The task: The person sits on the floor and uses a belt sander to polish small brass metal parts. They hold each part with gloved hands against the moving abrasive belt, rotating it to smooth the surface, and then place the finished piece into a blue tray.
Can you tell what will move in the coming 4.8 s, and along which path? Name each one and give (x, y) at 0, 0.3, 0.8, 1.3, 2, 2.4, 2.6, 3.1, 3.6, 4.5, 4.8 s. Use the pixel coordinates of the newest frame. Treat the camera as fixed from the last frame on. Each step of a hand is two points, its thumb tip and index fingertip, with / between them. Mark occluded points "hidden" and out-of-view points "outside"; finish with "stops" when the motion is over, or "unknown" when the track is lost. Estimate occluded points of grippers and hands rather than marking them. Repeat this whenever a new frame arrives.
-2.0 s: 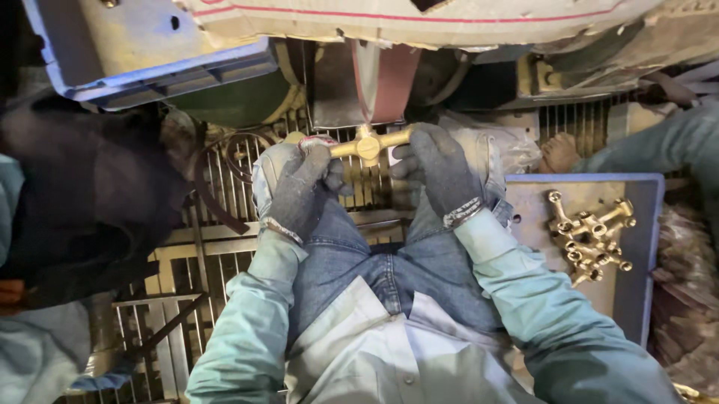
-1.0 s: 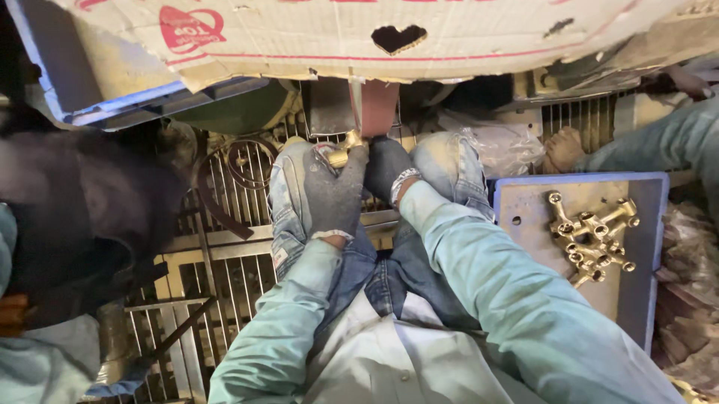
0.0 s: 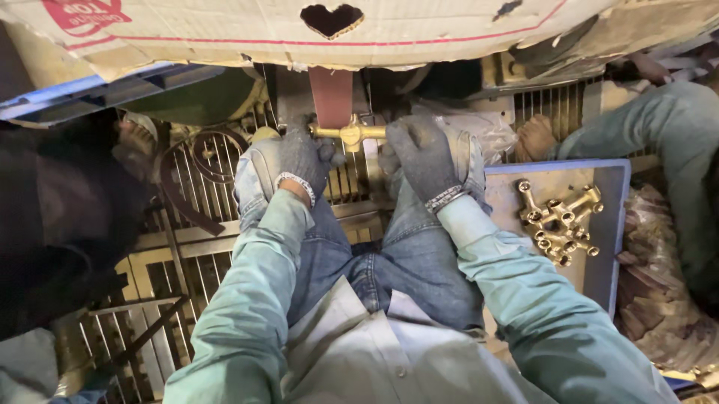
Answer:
brass cross-shaped faucet body: (352, 134) (353, 134) (357, 129) (359, 130) (339, 154) (329, 138) (327, 138) (323, 126) (321, 121) (310, 192) (385, 204)
left hand: (315, 128)/(321, 127) (299, 122)/(316, 124) (297, 117)/(313, 132) (313, 127)/(320, 130) (291, 160)/(288, 141) (289, 144)/(286, 137) (287, 140)/(284, 135) (286, 139)/(289, 135) (284, 115)/(292, 130) (257, 164)/(280, 163) (262, 195)/(288, 183)
right hand: (392, 132)/(391, 136) (393, 124)/(389, 135) (392, 130)/(388, 125) (401, 129)/(396, 119) (388, 124)/(371, 134) (351, 152)/(350, 127) (352, 159)/(361, 150) (367, 106)/(365, 128) (358, 96)/(354, 110) (353, 224)/(365, 167) (364, 246)/(345, 225)

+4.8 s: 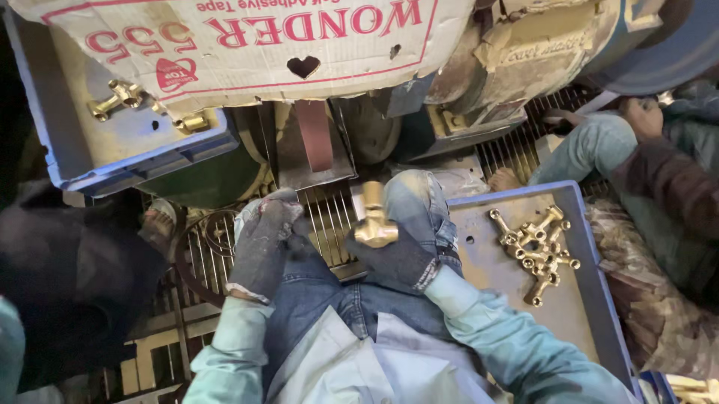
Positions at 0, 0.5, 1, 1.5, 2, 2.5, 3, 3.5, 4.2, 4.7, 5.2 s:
brass cross-shaped faucet body: (374, 222) (343, 188) (339, 178) (340, 178) (345, 173) (345, 176) (349, 171) (325, 181) (319, 180) (315, 177) (312, 176)
left hand: (274, 208)/(293, 201) (299, 187)/(309, 198) (334, 197)/(327, 182) (309, 180)/(312, 172) (298, 165)/(309, 173) (301, 168)/(315, 177) (315, 197)/(299, 167) (292, 184)/(297, 191) (288, 173)/(291, 176) (281, 167)/(284, 179) (264, 167)/(278, 175)
right hand: (361, 262)/(343, 243) (378, 170)/(365, 177) (366, 167)/(364, 168) (368, 162)/(368, 166) (371, 177)/(365, 173) (373, 172)/(368, 160) (388, 152)/(375, 150) (356, 159)/(347, 174) (343, 202)/(346, 195) (362, 197)/(359, 192) (347, 167)/(344, 171)

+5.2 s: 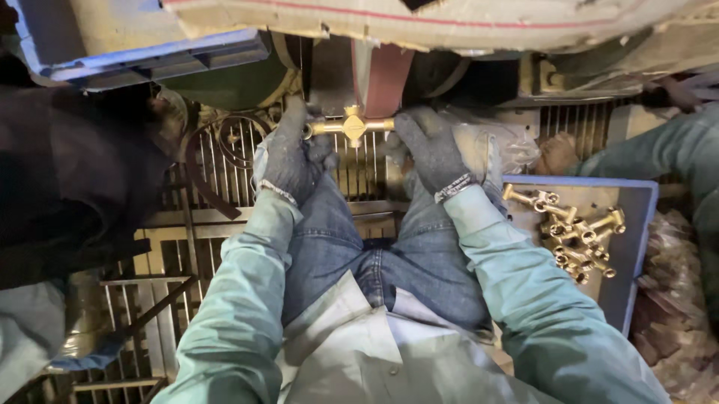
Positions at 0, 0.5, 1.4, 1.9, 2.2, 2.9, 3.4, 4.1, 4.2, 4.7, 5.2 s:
brass cross-shaped faucet body: (354, 126) (416, 170) (386, 141) (387, 128) (393, 122) (397, 155) (376, 132) (372, 129) (370, 131) (381, 127) (376, 133)
left hand: (297, 106)/(312, 117) (342, 179)/(350, 161) (378, 131)/(378, 129) (381, 131)/(379, 131) (380, 137)/(378, 137) (354, 170)/(360, 164) (329, 107)/(339, 125) (326, 101)/(332, 119) (325, 99)/(332, 119) (335, 107)/(346, 122) (331, 104)/(339, 122)
right hand: (399, 120)/(393, 122) (413, 208)/(424, 154) (393, 122)/(391, 127) (401, 136)/(398, 122) (408, 133)/(404, 132) (448, 152)/(435, 146) (403, 134)/(400, 138) (402, 119)/(398, 133) (402, 120)/(398, 130) (412, 123)/(413, 128) (405, 124)/(406, 140)

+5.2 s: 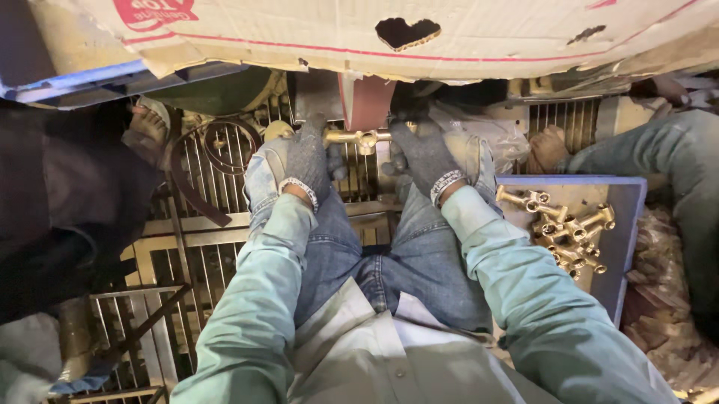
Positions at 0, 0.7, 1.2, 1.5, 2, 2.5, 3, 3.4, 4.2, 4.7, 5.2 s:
brass cross-shaped faucet body: (366, 139) (357, 133) (358, 164) (334, 210) (223, 56) stops
brass cross-shaped faucet body: (532, 202) (532, 202) (532, 202) (532, 202) (532, 202) (532, 202) (520, 201) (530, 204) (380, 194) (429, 255) (388, 186)
left hand: (320, 114)/(328, 131) (312, 113)/(323, 131) (305, 129)/(321, 140) (292, 156)/(292, 146) (266, 122)/(274, 114) (342, 155)/(355, 161) (350, 148)/(350, 155) (356, 170)/(363, 168) (312, 178)/(343, 188) (378, 213)/(381, 208) (333, 168)/(348, 179)
right hand: (394, 131)/(397, 146) (387, 123)/(389, 138) (385, 182)/(388, 169) (373, 234)/(375, 198) (379, 216)/(382, 194) (542, 200)/(569, 187) (513, 201)/(516, 191) (525, 210)/(546, 197) (440, 198)/(417, 177) (441, 208)/(404, 220) (448, 191)/(417, 192)

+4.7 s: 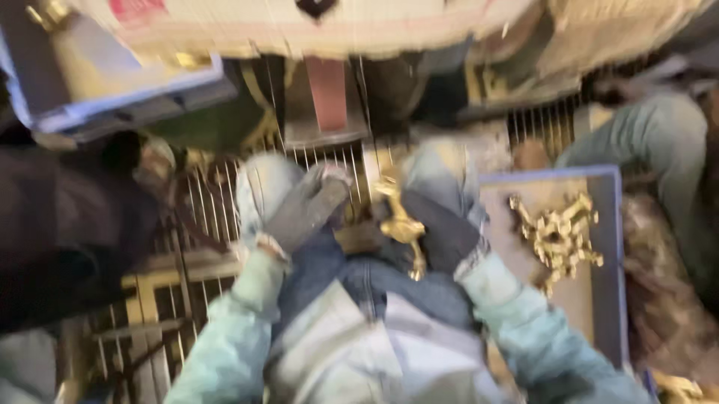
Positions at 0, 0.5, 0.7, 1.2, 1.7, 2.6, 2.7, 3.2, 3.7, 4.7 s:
brass cross-shaped faucet body: (401, 227) (353, 160) (354, 131) (356, 127) (357, 122) (368, 124) (354, 137) (331, 126) (324, 135) (354, 127)
left hand: (344, 184)/(349, 182) (297, 142)/(315, 156) (312, 121)/(321, 140) (299, 111)/(319, 131) (309, 111)/(331, 120) (309, 129)/(329, 141) (302, 141)/(319, 148) (288, 124)/(295, 128) (318, 127)/(304, 126) (318, 119)/(328, 122)
right hand: (406, 177)/(374, 194) (407, 155)/(381, 163) (406, 118)/(390, 117) (398, 114)/(391, 117) (395, 116)/(393, 105) (419, 108)/(406, 106) (405, 115)/(393, 114) (375, 108)/(364, 113) (332, 155)/(342, 145) (391, 119)/(390, 126)

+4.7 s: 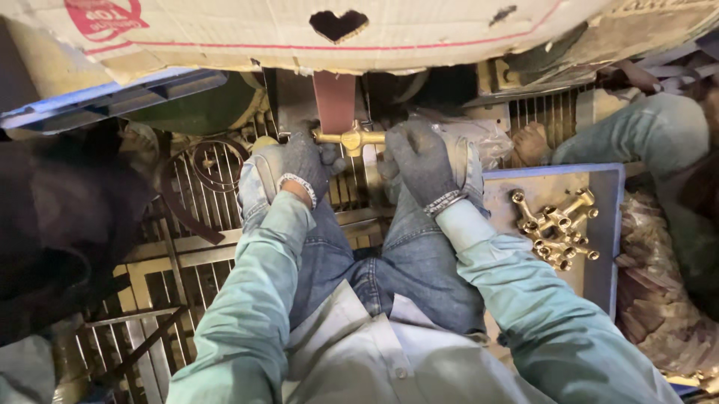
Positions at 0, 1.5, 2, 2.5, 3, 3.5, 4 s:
brass cross-shaped faucet body: (352, 139) (359, 133) (359, 169) (327, 150) (324, 143) stops
left hand: (313, 128)/(323, 131) (326, 145)/(323, 125) (312, 193)/(300, 161) (293, 157)/(290, 151) (284, 144)/(286, 141) (279, 133)/(285, 151) (294, 161)/(298, 163)
right hand: (392, 136)/(391, 142) (401, 133)/(398, 131) (404, 148)/(389, 139) (350, 144)/(340, 135) (352, 165)/(349, 146) (371, 161)/(363, 152) (363, 153)/(368, 149)

